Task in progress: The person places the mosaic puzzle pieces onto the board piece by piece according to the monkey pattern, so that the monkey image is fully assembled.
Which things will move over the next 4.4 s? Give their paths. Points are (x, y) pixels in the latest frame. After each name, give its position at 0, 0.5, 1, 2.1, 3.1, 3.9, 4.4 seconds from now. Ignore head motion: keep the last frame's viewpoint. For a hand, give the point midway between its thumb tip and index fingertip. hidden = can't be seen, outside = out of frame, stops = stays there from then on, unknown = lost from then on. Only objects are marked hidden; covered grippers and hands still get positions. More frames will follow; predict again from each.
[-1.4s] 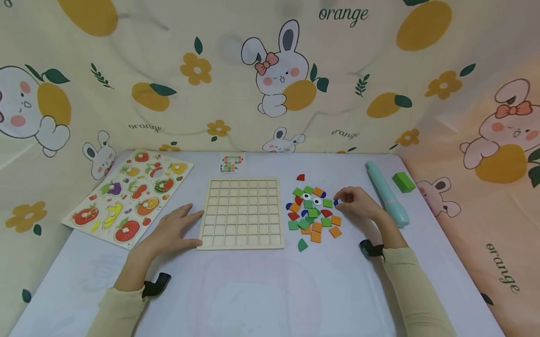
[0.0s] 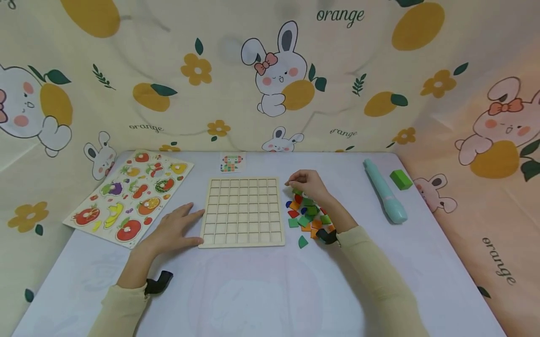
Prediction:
blue semicircle tile: (286, 184) (276, 192) (273, 198) stops
right hand: (294, 182) (281, 189) (277, 196) (278, 198) (325, 188) (320, 235) (321, 235)

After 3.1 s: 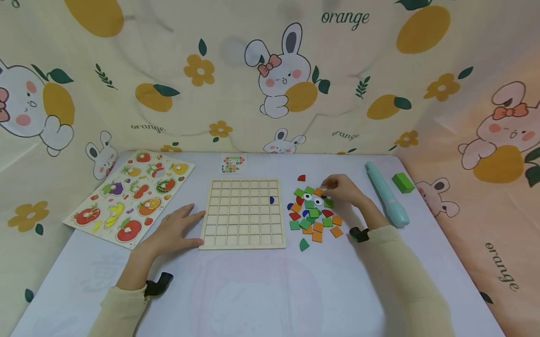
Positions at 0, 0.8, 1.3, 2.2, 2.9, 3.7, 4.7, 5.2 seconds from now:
orange square tile: (316, 237) (316, 237) (317, 237) (284, 208) (266, 198) stops
right hand: (327, 190) (322, 237) (322, 238) (290, 206) (269, 197) (268, 199) (308, 202) (301, 215)

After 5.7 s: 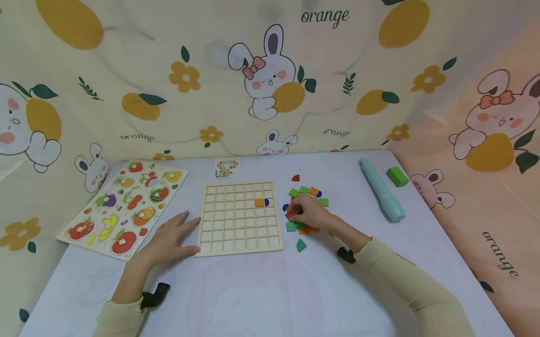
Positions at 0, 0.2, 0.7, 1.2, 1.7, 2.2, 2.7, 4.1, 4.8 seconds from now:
red quarter-circle tile: (289, 215) (289, 216) (287, 215) (271, 205) (264, 189) (258, 194) stops
right hand: (292, 217) (293, 218) (290, 217) (273, 206) (267, 185) (261, 191) (264, 193) (325, 213) (322, 215)

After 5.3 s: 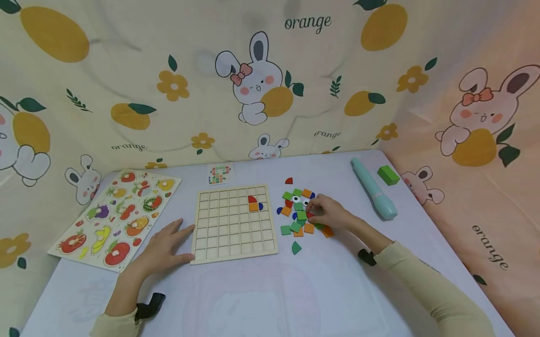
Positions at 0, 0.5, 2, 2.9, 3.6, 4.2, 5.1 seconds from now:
red quarter-circle tile: (310, 215) (310, 215) (254, 215) stops
green square tile: (295, 227) (295, 227) (295, 227) (295, 227) (295, 227) (294, 226) (248, 208)
right hand: (312, 217) (313, 217) (260, 214) (257, 217) (282, 217) (298, 229) (254, 206)

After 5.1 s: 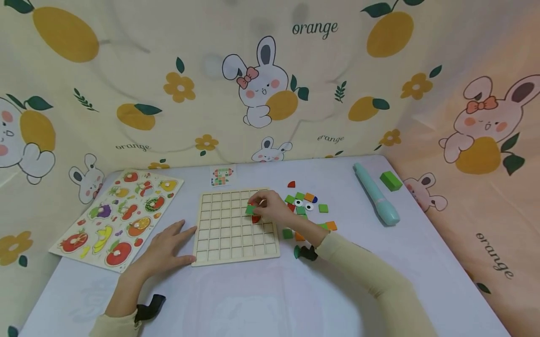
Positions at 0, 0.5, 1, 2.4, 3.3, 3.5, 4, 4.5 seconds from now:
right hand: (256, 209) (250, 215) (250, 218) (254, 213) (316, 202) (316, 204) (310, 205) (312, 209)

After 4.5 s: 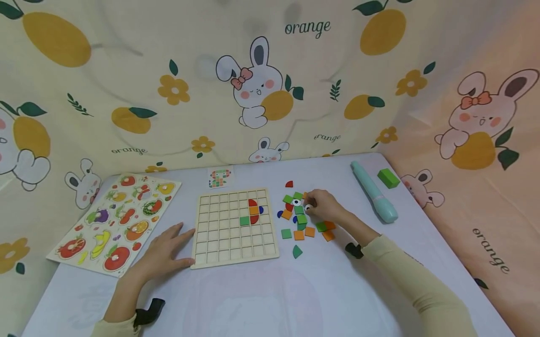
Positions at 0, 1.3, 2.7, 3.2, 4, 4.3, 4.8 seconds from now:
white round eye tile: (308, 207) (243, 210) stops
light green square tile: (320, 207) (320, 207) (320, 207) (321, 207) (261, 199) (244, 200) (243, 201)
right hand: (309, 208) (247, 211) (299, 193) (327, 207) (265, 196) (248, 198) (246, 199)

